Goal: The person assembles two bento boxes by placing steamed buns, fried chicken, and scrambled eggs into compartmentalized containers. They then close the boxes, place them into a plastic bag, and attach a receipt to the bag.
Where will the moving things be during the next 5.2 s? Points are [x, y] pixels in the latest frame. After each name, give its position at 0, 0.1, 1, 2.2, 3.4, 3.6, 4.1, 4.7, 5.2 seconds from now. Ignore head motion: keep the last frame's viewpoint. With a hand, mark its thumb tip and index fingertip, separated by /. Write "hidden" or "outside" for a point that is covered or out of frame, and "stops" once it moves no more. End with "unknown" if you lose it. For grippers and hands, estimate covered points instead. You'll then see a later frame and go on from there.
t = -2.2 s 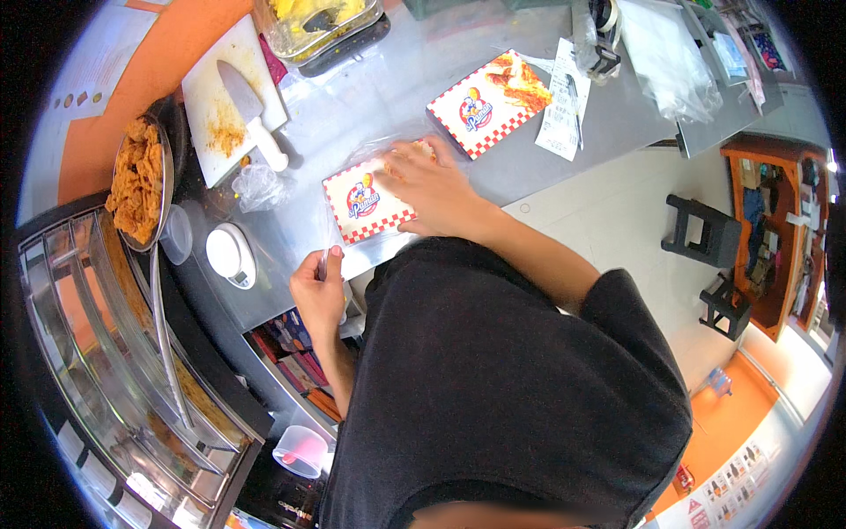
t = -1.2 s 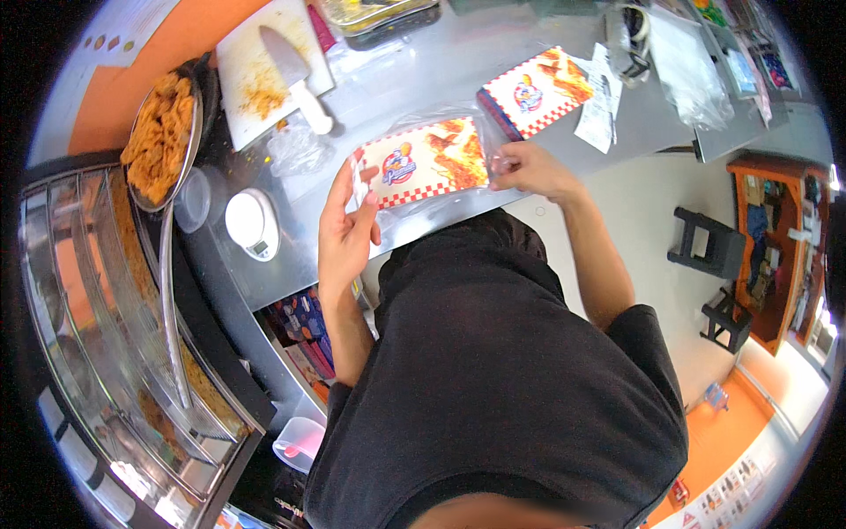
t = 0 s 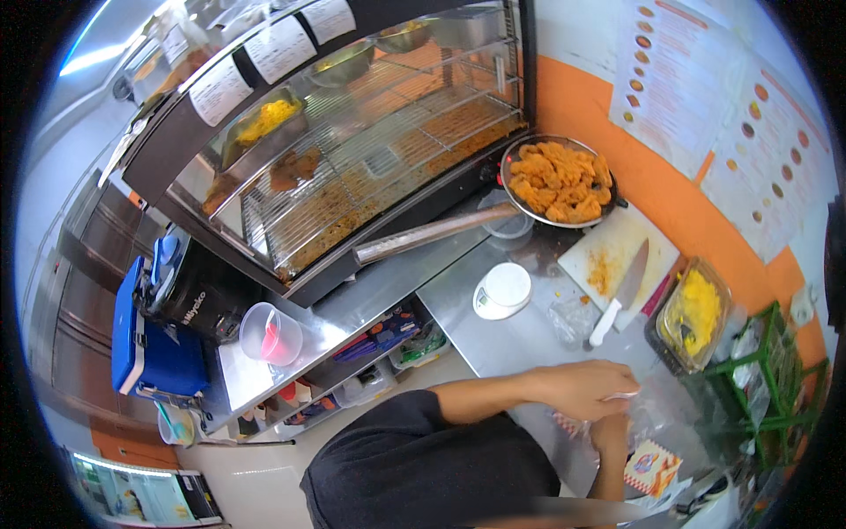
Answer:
checkered meal box with blue side: [652, 468] [652, 468] [652, 468] [656, 467] [656, 475] [661, 475] [675, 474] stops
small white receipt: [624, 394] [614, 389] [554, 357] hidden hidden hidden hidden hidden hidden
left hand: [622, 401]/[636, 385] [591, 312]/[596, 288] [551, 357]/[551, 351] [618, 463]/[659, 456] [633, 459]/[667, 451] [643, 449]/[673, 442] [659, 455]/[687, 434] [667, 444]/[688, 425] [666, 449]/[689, 430]
right hand: [587, 422]/[600, 402] [599, 434]/[608, 410] [656, 434]/[667, 427] [615, 464]/[624, 463] [630, 463]/[636, 464] [646, 461]/[649, 460] [674, 460]/[670, 458] [673, 451]/[678, 444] [678, 457]/[682, 453]

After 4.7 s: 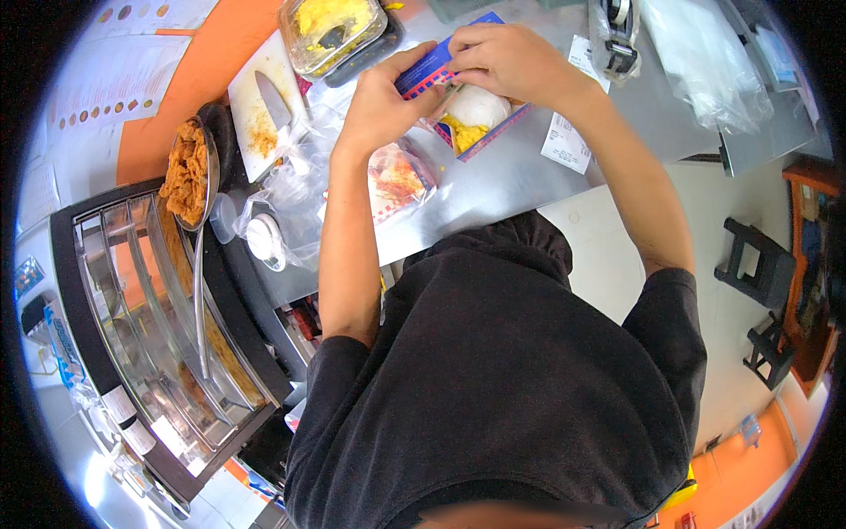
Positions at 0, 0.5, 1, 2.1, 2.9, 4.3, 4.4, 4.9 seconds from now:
checkered meal box with blue side: [469, 93] [474, 97] [477, 95] [490, 103] [487, 102] [500, 179] [499, 179] [502, 216]
left hand: [439, 90]/[430, 49] [446, 93]/[435, 49] [460, 101]/[436, 56] [437, 153]/[427, 120] [418, 132]/[409, 101] [488, 222]/[502, 185] [487, 226]/[504, 197] [485, 255]/[511, 246]
right hand: [465, 76]/[458, 66] [477, 69]/[474, 61] [517, 51]/[490, 17] [541, 78]/[516, 47] [528, 61]/[508, 39] [617, 44]/[615, 45] [620, 47]/[615, 43] [622, 62]/[625, 68]

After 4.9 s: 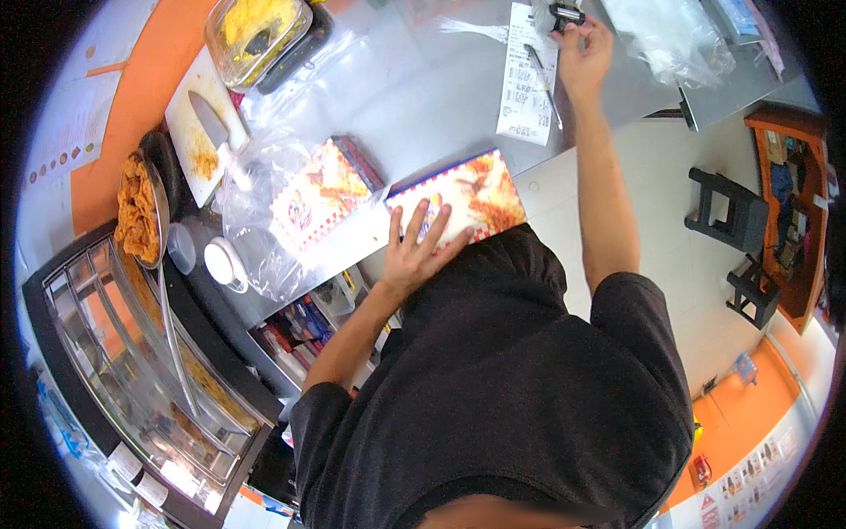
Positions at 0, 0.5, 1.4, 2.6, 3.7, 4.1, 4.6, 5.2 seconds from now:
checkered meal box with blue side: [457, 201] [451, 166] [452, 155] [445, 140] [329, 146] stops
small white receipt: hidden hidden hidden hidden [265, 266] [265, 266] [288, 228] [239, 322]
left hand: [446, 243]/[471, 230] [437, 211]/[450, 158] [444, 198]/[427, 147] [428, 185]/[409, 135] [275, 295]/[244, 287] [237, 382]/[234, 377] [319, 234]/[317, 225] [258, 316]/[259, 302]
right hand: [568, 25]/[573, 31] [551, 173]/[547, 173] [468, 167]/[470, 169] [445, 166]/[457, 158] [168, 197]/[152, 180] [140, 318]/[133, 310] [323, 252]/[308, 230] [275, 300]/[265, 272]

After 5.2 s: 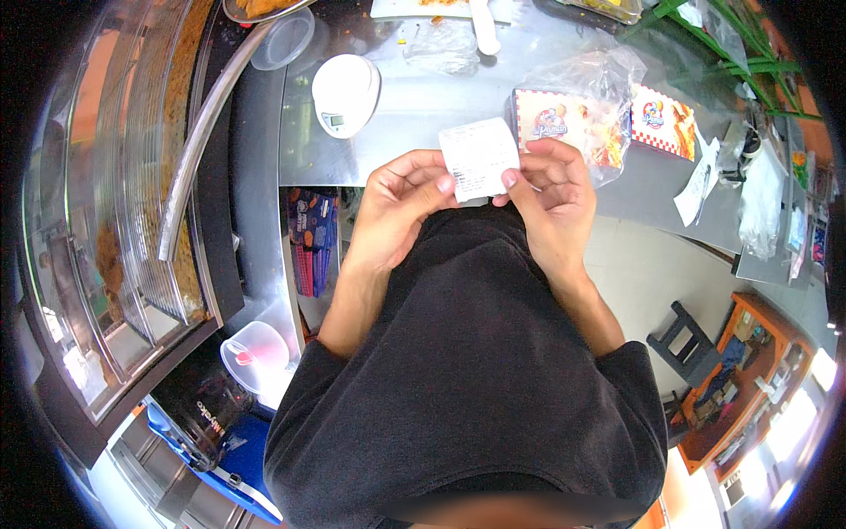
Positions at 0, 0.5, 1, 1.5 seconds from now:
small white receipt: [478, 159] [449, 174] [417, 166] [420, 151]
left hand: [441, 172]/[451, 159] [425, 176]/[444, 169] [403, 169]/[418, 169] [409, 165]/[418, 158]
right hand: [503, 175]/[524, 140] [490, 192]/[510, 162] [467, 188]/[481, 173] [470, 184]/[478, 171]

